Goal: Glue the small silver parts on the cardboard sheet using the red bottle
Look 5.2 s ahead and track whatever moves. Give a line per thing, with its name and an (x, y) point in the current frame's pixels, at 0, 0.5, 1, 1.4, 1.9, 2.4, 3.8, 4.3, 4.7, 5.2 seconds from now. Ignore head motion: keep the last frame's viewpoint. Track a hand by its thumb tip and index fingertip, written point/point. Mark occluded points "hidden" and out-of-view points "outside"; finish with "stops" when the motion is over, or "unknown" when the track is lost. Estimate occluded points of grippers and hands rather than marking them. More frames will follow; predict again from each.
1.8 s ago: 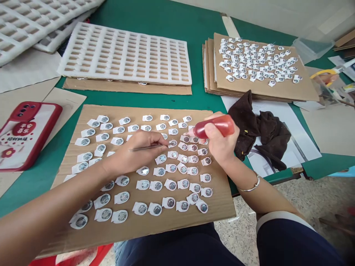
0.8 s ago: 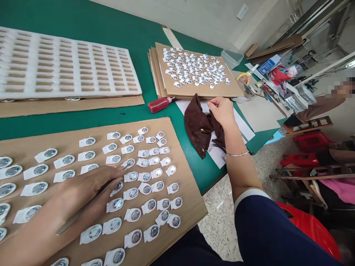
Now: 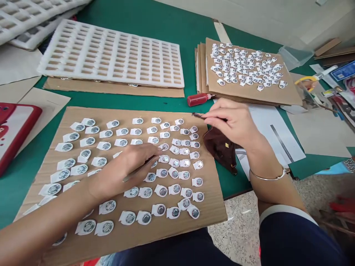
dark brown cloth: (221, 144) (222, 129) (221, 129) (220, 129) (220, 129) (221, 129) (223, 129) (219, 139) (238, 134) (260, 130)
metal tweezers: (141, 167) (141, 169) (142, 168) (142, 168) (142, 168) (142, 169) (144, 171) (143, 171) (142, 172) (145, 152)
left hand: (159, 161)/(164, 161) (154, 162)/(164, 159) (153, 163)/(165, 159) (153, 162)/(165, 158) (155, 162)/(164, 160) (155, 162)/(164, 161) (159, 162)/(165, 162) (158, 162)/(165, 163) (158, 161)/(165, 159) (160, 146)/(166, 145)
right hand: (208, 120)/(203, 118) (175, 147)/(171, 149) (173, 147)/(171, 150) (171, 153)/(166, 146) (172, 149)/(168, 147) (172, 148)/(169, 149) (172, 149)/(170, 150) (222, 110)/(212, 112) unknown

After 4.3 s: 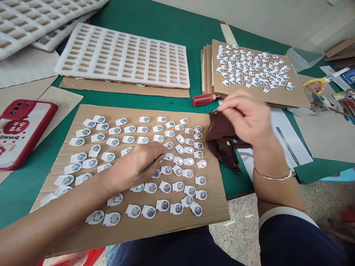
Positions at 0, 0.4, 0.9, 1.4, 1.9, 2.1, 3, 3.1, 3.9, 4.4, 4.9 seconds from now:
red squeeze bottle: (204, 100) (204, 100) (199, 100) (202, 92) (204, 84) (195, 95) (203, 96) (202, 96) (181, 113) (178, 116) (178, 116)
dark brown cloth: (223, 138) (241, 135) (264, 132) stops
metal tweezers: (150, 166) (149, 167) (152, 148) (153, 148) (158, 153) (158, 155) (156, 148) (157, 148) (166, 174) stops
left hand: (164, 158)/(170, 160) (164, 158)/(170, 156) (166, 143)/(171, 143) (165, 142)/(172, 142) (164, 146)/(170, 146) (162, 148)/(170, 147) (167, 142)/(173, 142) (167, 142)/(172, 143) (163, 150)/(171, 147) stops

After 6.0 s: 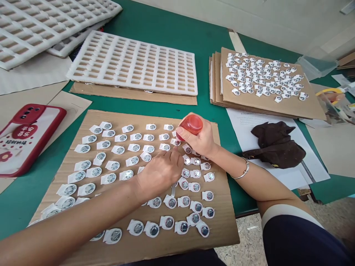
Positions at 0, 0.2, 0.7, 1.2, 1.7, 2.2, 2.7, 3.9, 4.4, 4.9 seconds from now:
red squeeze bottle: (190, 126) (191, 126) (191, 124) (193, 123) (194, 123) (193, 125) (215, 133) (207, 141) (206, 145) (206, 145)
metal tweezers: (174, 188) (173, 189) (173, 188) (173, 187) (169, 183) (166, 180) (163, 155) stops
left hand: (171, 161)/(179, 154) (171, 161)/(179, 154) (171, 160)/(179, 154) (170, 161)/(179, 155) (169, 159)/(177, 159) (168, 160)/(177, 159) (173, 150)/(178, 153) stops
right hand: (176, 130)/(182, 129) (176, 131)/(182, 129) (177, 129)/(183, 128) (178, 128)/(184, 127) (179, 128)/(187, 128) (177, 132)/(187, 130) (201, 137)/(207, 122) (194, 144)/(199, 135) (192, 148)/(197, 139) (192, 148)/(197, 139)

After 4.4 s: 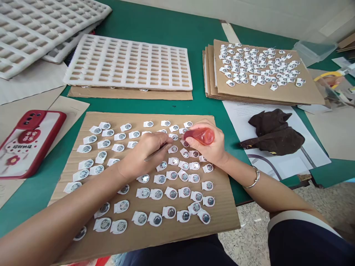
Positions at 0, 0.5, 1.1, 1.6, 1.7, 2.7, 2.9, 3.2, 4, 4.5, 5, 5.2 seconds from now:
red squeeze bottle: (200, 136) (201, 136) (200, 136) (200, 134) (200, 134) (198, 135) (197, 135) (201, 132) (239, 104) (208, 87) (196, 106) (198, 106)
metal tweezers: (158, 150) (158, 150) (157, 149) (155, 146) (155, 146) (153, 140) (153, 141) (153, 141) (116, 132) (153, 129) (128, 108) (127, 108)
left hand: (171, 145)/(174, 147) (171, 145)/(175, 147) (171, 144)/(173, 145) (170, 143)/(173, 145) (170, 143)/(172, 145) (169, 141)/(171, 141) (170, 142)/(171, 140) (170, 142)/(171, 141) (143, 128)/(142, 125) (167, 127)/(169, 127) (150, 110)/(148, 109) (145, 111)/(144, 110)
right hand: (187, 140)/(191, 131) (187, 140)/(191, 132) (188, 139)/(191, 132) (189, 137)/(192, 129) (189, 137)/(192, 129) (186, 138)/(189, 131) (186, 138)/(188, 130) (191, 134)/(193, 127) (256, 90)/(232, 102) (217, 69)/(202, 85) (197, 88)/(193, 101) (197, 90)/(193, 102)

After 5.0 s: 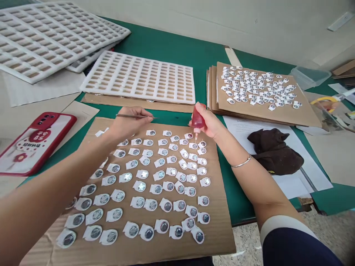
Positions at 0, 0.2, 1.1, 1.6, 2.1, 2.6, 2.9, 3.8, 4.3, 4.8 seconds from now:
red squeeze bottle: (198, 119) (200, 119) (204, 114) (204, 114) (192, 111) (185, 119) (183, 120) (184, 122) (185, 121) (186, 119)
metal tweezers: (135, 117) (134, 116) (161, 142) (162, 144) (171, 167) (174, 172) stops
left hand: (155, 120)/(153, 118) (150, 120)/(149, 119) (174, 141)/(174, 143) (174, 142)/(176, 144) (171, 152)/(175, 155) (173, 155)/(176, 156) stops
right hand: (200, 103)/(195, 114) (199, 105)/(195, 115) (212, 98)/(202, 108) (210, 99)/(201, 109) (186, 104)/(189, 113) (172, 119)/(180, 120) (171, 121)/(180, 120) (171, 122)/(180, 121) (172, 122)/(181, 120) (174, 119)/(182, 118)

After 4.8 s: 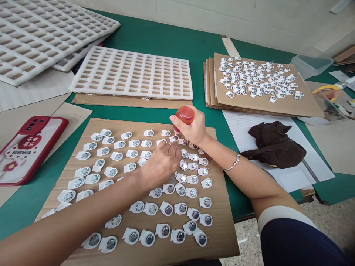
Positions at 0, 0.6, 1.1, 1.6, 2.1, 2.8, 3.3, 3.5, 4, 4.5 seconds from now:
red squeeze bottle: (184, 117) (185, 117) (185, 119) (206, 120) (202, 128) (201, 130) (200, 132) (199, 133) stops
metal tweezers: (173, 174) (172, 174) (170, 173) (161, 142) (158, 142) stops
left hand: (171, 156)/(176, 156) (170, 157)/(176, 155) (169, 155)/(174, 157) (171, 143)/(174, 144) stops
right hand: (171, 118)/(180, 116) (172, 118)/(181, 116) (170, 122)/(181, 120) (195, 121)/(200, 111) (191, 129)/(196, 126) (190, 130)/(195, 127) (187, 135)/(193, 131) (187, 136)/(192, 131) (186, 136)/(192, 130) (185, 139)/(191, 132)

